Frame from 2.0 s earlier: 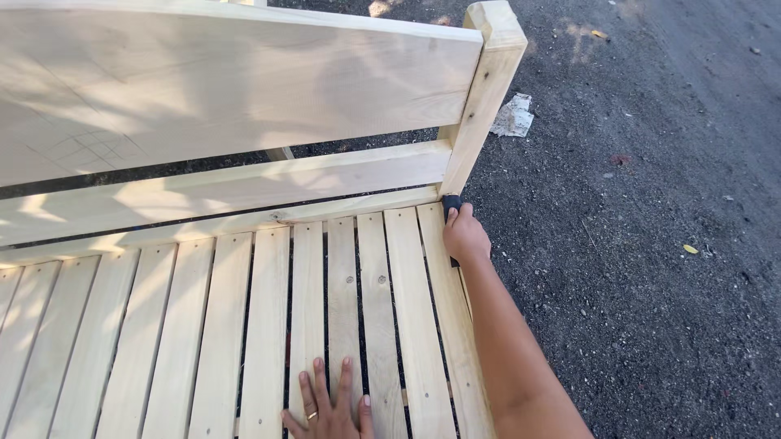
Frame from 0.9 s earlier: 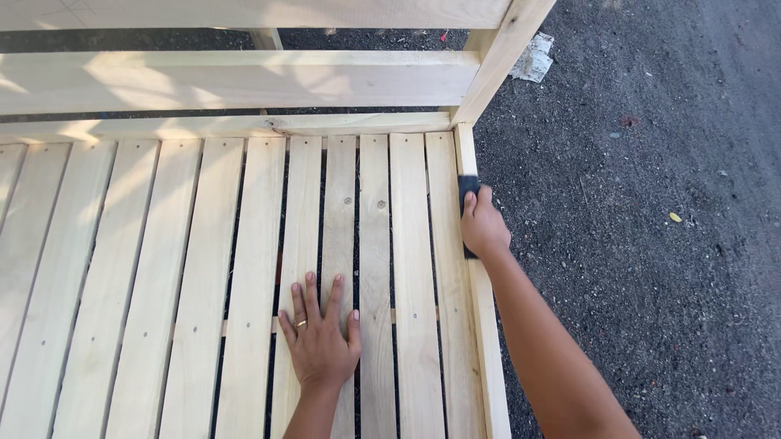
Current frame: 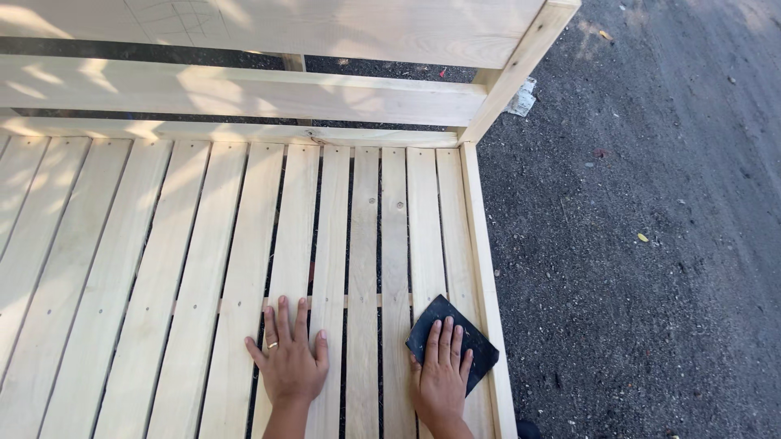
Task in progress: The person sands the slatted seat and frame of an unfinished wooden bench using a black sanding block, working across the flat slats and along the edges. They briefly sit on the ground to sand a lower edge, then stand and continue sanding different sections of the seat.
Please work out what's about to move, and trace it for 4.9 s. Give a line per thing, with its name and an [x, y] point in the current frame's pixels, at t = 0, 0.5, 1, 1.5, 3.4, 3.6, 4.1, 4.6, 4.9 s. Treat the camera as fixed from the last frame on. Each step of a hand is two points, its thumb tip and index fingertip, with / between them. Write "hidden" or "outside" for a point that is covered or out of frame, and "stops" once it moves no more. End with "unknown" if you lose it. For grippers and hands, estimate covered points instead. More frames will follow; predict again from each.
black folded sandpaper: [451, 344] [418, 191] [412, 381] [394, 185] outside [389, 344] [392, 216] [412, 311] [406, 176]
left hand: [320, 332]/[301, 299] [323, 337]/[305, 302] [277, 312]/[253, 282] [272, 320]/[248, 288] [277, 308]/[252, 279] [276, 315]/[251, 286] [272, 314]/[248, 286] [324, 313]/[310, 282] [321, 318]/[308, 287]
right hand: [412, 355]/[434, 317] [386, 201]/[389, 171] [373, 399]/[376, 350] [359, 194]/[363, 165] outside/[341, 419] [356, 377]/[363, 331] [361, 230]/[372, 196] [375, 324]/[391, 282] [369, 188]/[383, 156]

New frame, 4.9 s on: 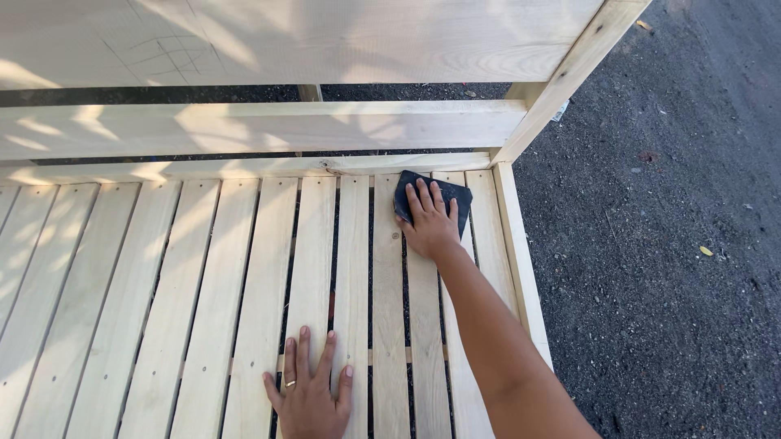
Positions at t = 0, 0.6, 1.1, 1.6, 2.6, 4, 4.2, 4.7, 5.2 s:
black folded sandpaper: [432, 204] [461, 391] [464, 256] [484, 345] [486, 388] [487, 436] [475, 403] [495, 379] [508, 362]
left hand: [345, 367]/[329, 331] [342, 367]/[327, 335] [346, 362]/[330, 328] [338, 370]/[322, 338] [340, 366]/[323, 332] [473, 414]/[466, 404] [469, 402]/[464, 398] [498, 411]/[483, 369] [516, 409]/[500, 369]
right hand: [392, 219]/[406, 182] [425, 411]/[436, 355] [429, 274]/[440, 234] [442, 354]/[483, 313] [442, 404]/[475, 354] [534, 407]/[522, 394] [546, 412]/[547, 397] [540, 405]/[536, 393] [546, 405]/[534, 389]

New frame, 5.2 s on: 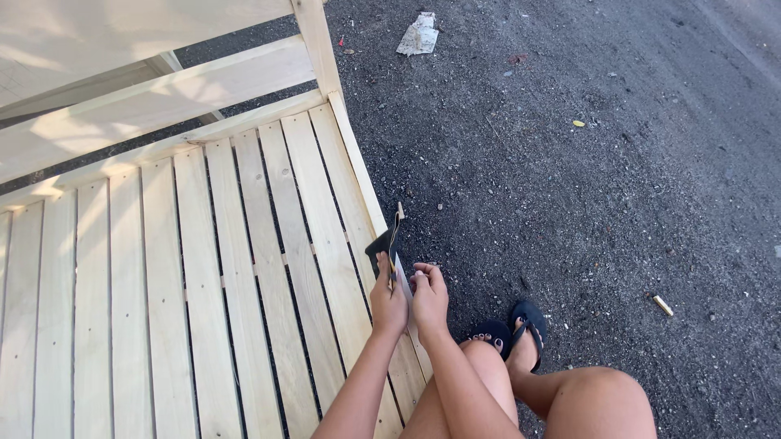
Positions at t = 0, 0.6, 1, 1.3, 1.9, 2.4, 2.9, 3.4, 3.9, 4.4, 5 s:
black folded sandpaper: [386, 246] [392, 258] [395, 263] [381, 238] [399, 252] [403, 247] [415, 278] [415, 277] [406, 243] [371, 200] [323, 280]
left hand: [398, 278]/[384, 255] [400, 296]/[397, 282] [405, 300]/[391, 269] [384, 249]/[386, 255] [409, 278]/[382, 248] [396, 303]/[388, 263] [399, 311]/[392, 267] [397, 312]/[393, 266] [394, 296]/[387, 256] [359, 235]/[353, 209] [315, 313]/[299, 273]
right hand: [419, 267]/[412, 260] [422, 266]/[414, 259] [432, 262]/[422, 255] [437, 262]/[426, 256] [431, 265]/[421, 258] [446, 260]/[437, 253] [432, 254]/[414, 245] [448, 245]/[419, 235] [449, 235]/[419, 228] [440, 243]/[431, 236] [402, 279]/[405, 277]

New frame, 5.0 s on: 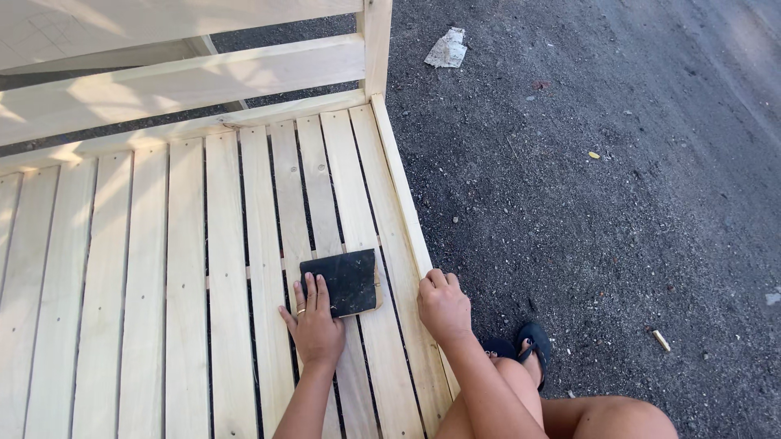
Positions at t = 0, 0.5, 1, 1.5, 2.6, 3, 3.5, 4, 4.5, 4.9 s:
black folded sandpaper: [340, 283] [342, 284] [353, 288] [381, 281] [355, 168] [368, 300] [332, 153] [379, 237] [396, 237] [377, 172]
left hand: [329, 316]/[318, 273] [330, 317]/[319, 274] [385, 329]/[378, 297] [271, 253]/[254, 230] [281, 262]/[260, 236] [280, 258]/[260, 233] [282, 260]/[261, 234] [279, 261]/[259, 236] [276, 263]/[256, 239] [272, 269]/[252, 243]
right hand: [422, 290]/[425, 289] [399, 298]/[410, 264] [360, 319]/[365, 256] [355, 307]/[358, 260] [329, 185]/[335, 154] [339, 304]/[340, 267] [304, 173]/[311, 141] [352, 257]/[362, 221] [374, 249]/[388, 213] [351, 182]/[370, 149]

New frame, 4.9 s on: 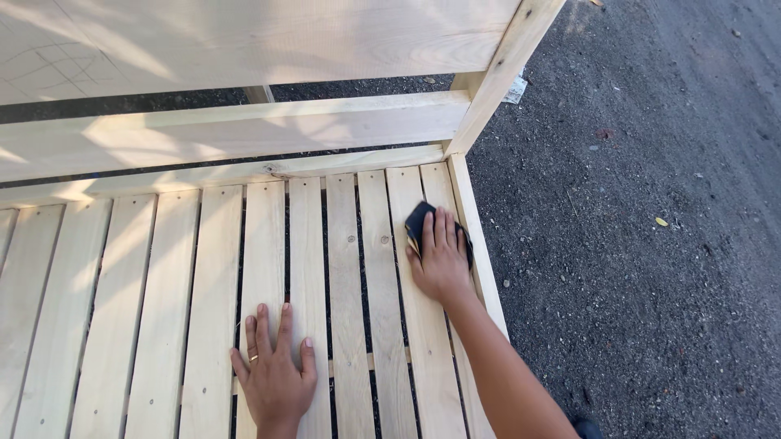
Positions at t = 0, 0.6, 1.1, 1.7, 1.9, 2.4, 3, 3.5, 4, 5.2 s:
black folded sandpaper: [438, 237] [471, 420] [431, 203] [417, 279] [410, 198] [440, 336] [456, 260] [450, 263] [405, 248] [419, 262]
left hand: [304, 341]/[284, 308] [303, 335]/[283, 303] [309, 336]/[288, 302] [311, 336]/[290, 301] [312, 335]/[291, 301] [314, 326]/[294, 293] stops
right hand: [406, 245]/[433, 208] [437, 431]/[461, 377] [399, 225]/[408, 189] [386, 303]/[395, 256] [373, 219]/[386, 180] [445, 351]/[444, 334] [463, 258]/[465, 251] [442, 288]/[455, 272] [398, 264]/[412, 270] [415, 262]/[421, 257]

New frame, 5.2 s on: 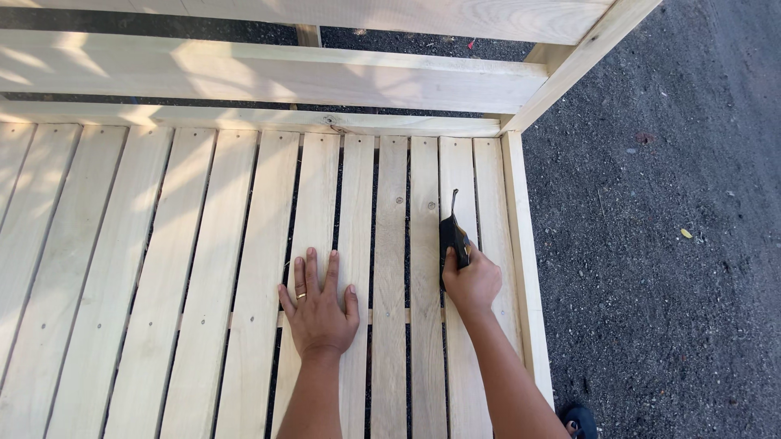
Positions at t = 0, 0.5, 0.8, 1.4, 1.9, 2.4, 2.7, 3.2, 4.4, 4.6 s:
black folded sandpaper: [454, 239] [453, 231] [449, 236] [448, 221] [447, 222] [461, 244] [445, 213] [449, 219] [436, 220] [434, 211]
right hand: [450, 238]/[456, 234] [449, 240]/[460, 245] [443, 242]/[453, 243] [448, 238]/[455, 239] [451, 242]/[460, 248] [461, 247]/[469, 246] [439, 237]/[458, 243] [445, 235]/[455, 236] [437, 248]/[443, 237] [439, 246]/[446, 237]

